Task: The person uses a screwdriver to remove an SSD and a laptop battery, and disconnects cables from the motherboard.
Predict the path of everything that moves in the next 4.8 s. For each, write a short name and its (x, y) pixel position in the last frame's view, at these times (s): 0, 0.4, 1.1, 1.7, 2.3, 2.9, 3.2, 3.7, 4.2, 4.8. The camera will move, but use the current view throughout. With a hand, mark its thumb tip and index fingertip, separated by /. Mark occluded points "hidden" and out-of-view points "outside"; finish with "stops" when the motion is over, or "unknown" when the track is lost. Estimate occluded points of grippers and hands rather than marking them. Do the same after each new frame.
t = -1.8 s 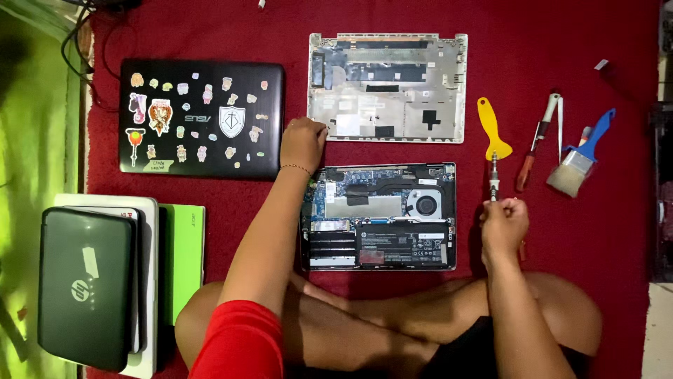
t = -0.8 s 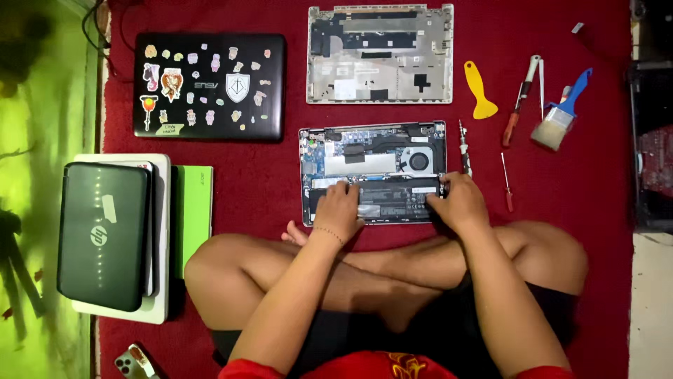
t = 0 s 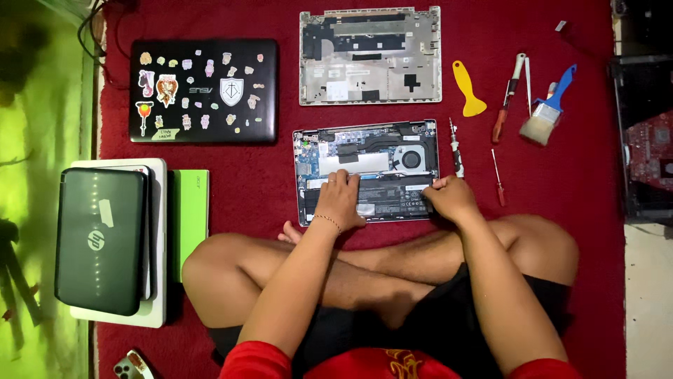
left hand: (361, 223)/(356, 177) (363, 224)/(355, 177) (363, 212)/(357, 181) (357, 186)/(359, 175) (360, 190)/(363, 180) (362, 221)/(361, 179) (362, 221)/(362, 178) (363, 222)/(366, 179) (364, 222)/(364, 180) (370, 222)/(371, 177)
right hand: (425, 192)/(432, 191) (427, 188)/(434, 175) (428, 187)/(440, 179) (432, 183)/(432, 176) (433, 182)/(434, 176) (432, 181)/(431, 175) (431, 182)/(431, 175) (428, 191)/(432, 171) (428, 195)/(434, 199) (429, 192)/(434, 199)

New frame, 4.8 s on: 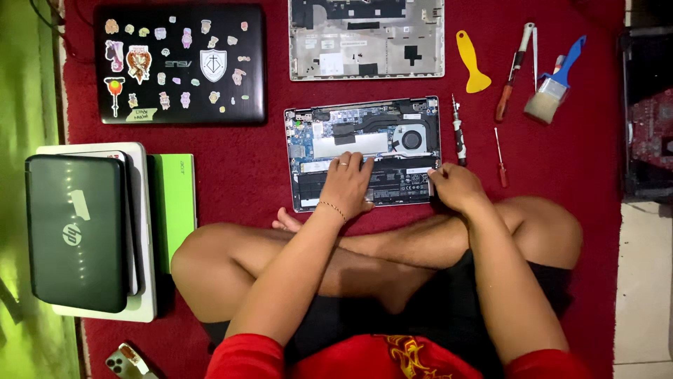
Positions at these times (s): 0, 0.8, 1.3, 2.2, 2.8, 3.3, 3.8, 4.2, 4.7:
black and silver screwdriver: (457, 126) (456, 127) (456, 161) (440, 206) (437, 206) (431, 206) (421, 205) (423, 204) (429, 203)
left hand: (370, 207)/(370, 161) (369, 205)/(378, 168) (374, 210)/(380, 172) (396, 209)/(401, 204) (394, 210)/(401, 205) (393, 207)/(398, 204) (387, 196)/(395, 187) (393, 200)/(401, 191) (393, 202)/(398, 195)
right hand: (431, 176)/(435, 182) (450, 147)/(467, 132) (462, 176)/(465, 159) (436, 206)/(446, 203) (434, 209)/(442, 205) (420, 209)/(444, 214) (423, 212)/(423, 196) (421, 208)/(427, 186) (431, 207)/(429, 179)

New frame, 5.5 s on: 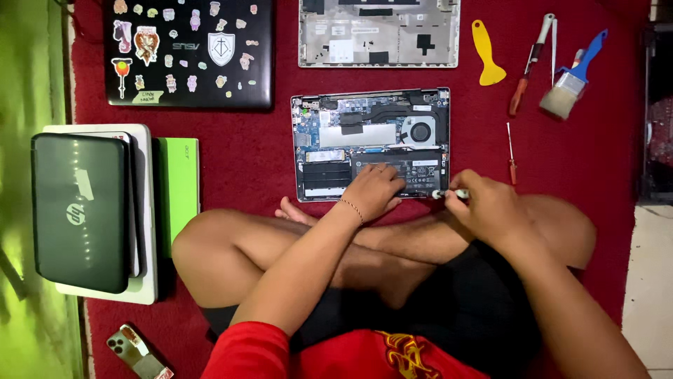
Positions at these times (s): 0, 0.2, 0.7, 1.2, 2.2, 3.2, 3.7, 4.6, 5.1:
black and silver screwdriver: (450, 194) (454, 193) (451, 178) (485, 113) (472, 129) (476, 122) stops
black laptop battery: (400, 173) (400, 173) (400, 173) (400, 173) (400, 173) (399, 172) (399, 174) (396, 59) (385, 14)
left hand: (398, 200)/(401, 186) (400, 199)/(402, 188) (403, 184)/(397, 182) (331, 89)/(332, 91) (331, 82)/(324, 80) (367, 184)/(352, 155) (358, 171)/(354, 159) (344, 80)/(341, 60) (338, 26)/(336, 9)
right hand: (450, 198)/(456, 184) (452, 196)/(460, 185) (460, 178)/(465, 171) (490, 113)/(490, 106) (467, 155)/(475, 144) (442, 174)/(444, 166) (439, 173)/(446, 168) (436, 52)/(448, 42) (418, 24)/(429, 5)

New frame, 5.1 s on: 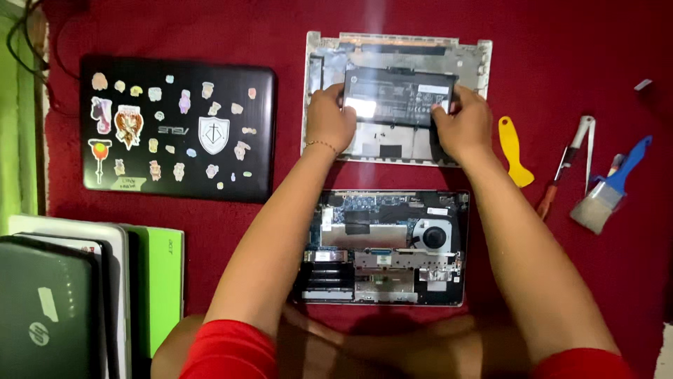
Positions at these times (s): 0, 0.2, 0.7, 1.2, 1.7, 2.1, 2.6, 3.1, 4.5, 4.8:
black and silver screwdriver: (491, 212) (491, 212) (491, 212) (491, 212) (491, 212) (491, 212) (495, 215) (481, 259) (384, 263) (383, 264)
opened silver laptop with exposed motherboard: (383, 247) (383, 247) (380, 249) (381, 233) (384, 241) (384, 242) (380, 251) stops
left hand: (345, 108)/(343, 87) (347, 110)/(340, 98) (313, 294)/(292, 261) (297, 261)/(297, 246) (294, 260)/(301, 251) (297, 258)/(298, 247) (326, 259)/(329, 243) stops
right hand: (435, 109)/(449, 89) (436, 112)/(455, 92) (459, 265)/(477, 227) (448, 255)/(462, 237) (452, 260)/(468, 240) (447, 259)/(467, 239) (495, 254)/(511, 239) (474, 280)/(483, 264) (376, 280)/(382, 269) (373, 279)/(379, 270)

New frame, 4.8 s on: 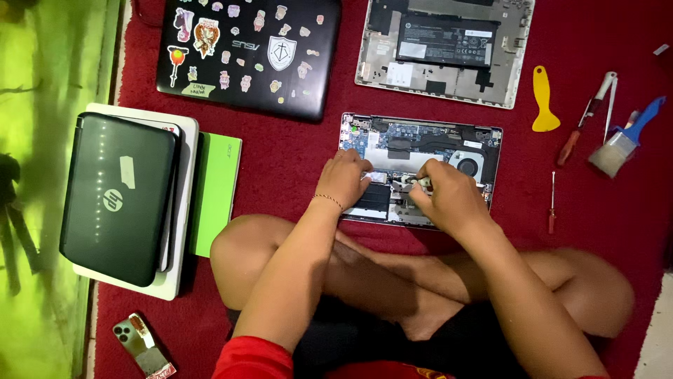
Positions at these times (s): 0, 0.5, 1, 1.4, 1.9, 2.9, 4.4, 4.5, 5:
black and silver screwdriver: (420, 182) (416, 185) (396, 183) (390, 181) (395, 182) (404, 182) (446, 166) (449, 161) (444, 161)
left hand: (368, 179)/(369, 172) (367, 180)/(369, 171) (368, 181)/(368, 173) (367, 181)/(367, 173) (370, 179)/(368, 173) (374, 186)/(367, 172) (363, 93)/(365, 92) (367, 73)/(367, 70) (373, 73)/(368, 69)
right hand: (415, 184)/(421, 176) (412, 187)/(418, 181) (403, 183)/(416, 185) (393, 188)/(402, 183) (395, 189)/(401, 165) (405, 179)/(412, 175) (478, 168)/(478, 169) stops

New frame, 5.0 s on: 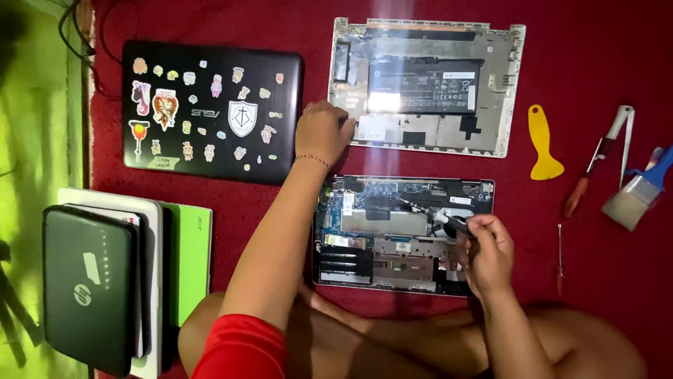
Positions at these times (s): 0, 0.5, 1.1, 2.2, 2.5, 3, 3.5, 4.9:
black and silver screwdriver: (435, 216) (448, 217) (458, 202) (374, 237) (373, 236) (407, 233) (495, 149) (481, 247)
M.2 SSD stick with white label: (345, 242) (345, 242) (345, 242) (346, 241) (349, 240) (374, 226) (451, 143) (443, 109)
left hand: (350, 123)/(345, 118) (328, 134)/(330, 130) (343, 131)/(339, 125) (326, 243)/(328, 231) (328, 240)/(333, 231) (329, 250)/(334, 232) (343, 237)/(342, 224) (327, 248)/(328, 233)
right hand: (474, 223)/(472, 222) (483, 224)/(483, 223) (471, 231)/(474, 217) (363, 252)/(371, 233) (361, 249)/(367, 230) (387, 239)/(397, 227) (459, 161)/(475, 145) (472, 255)/(476, 241)

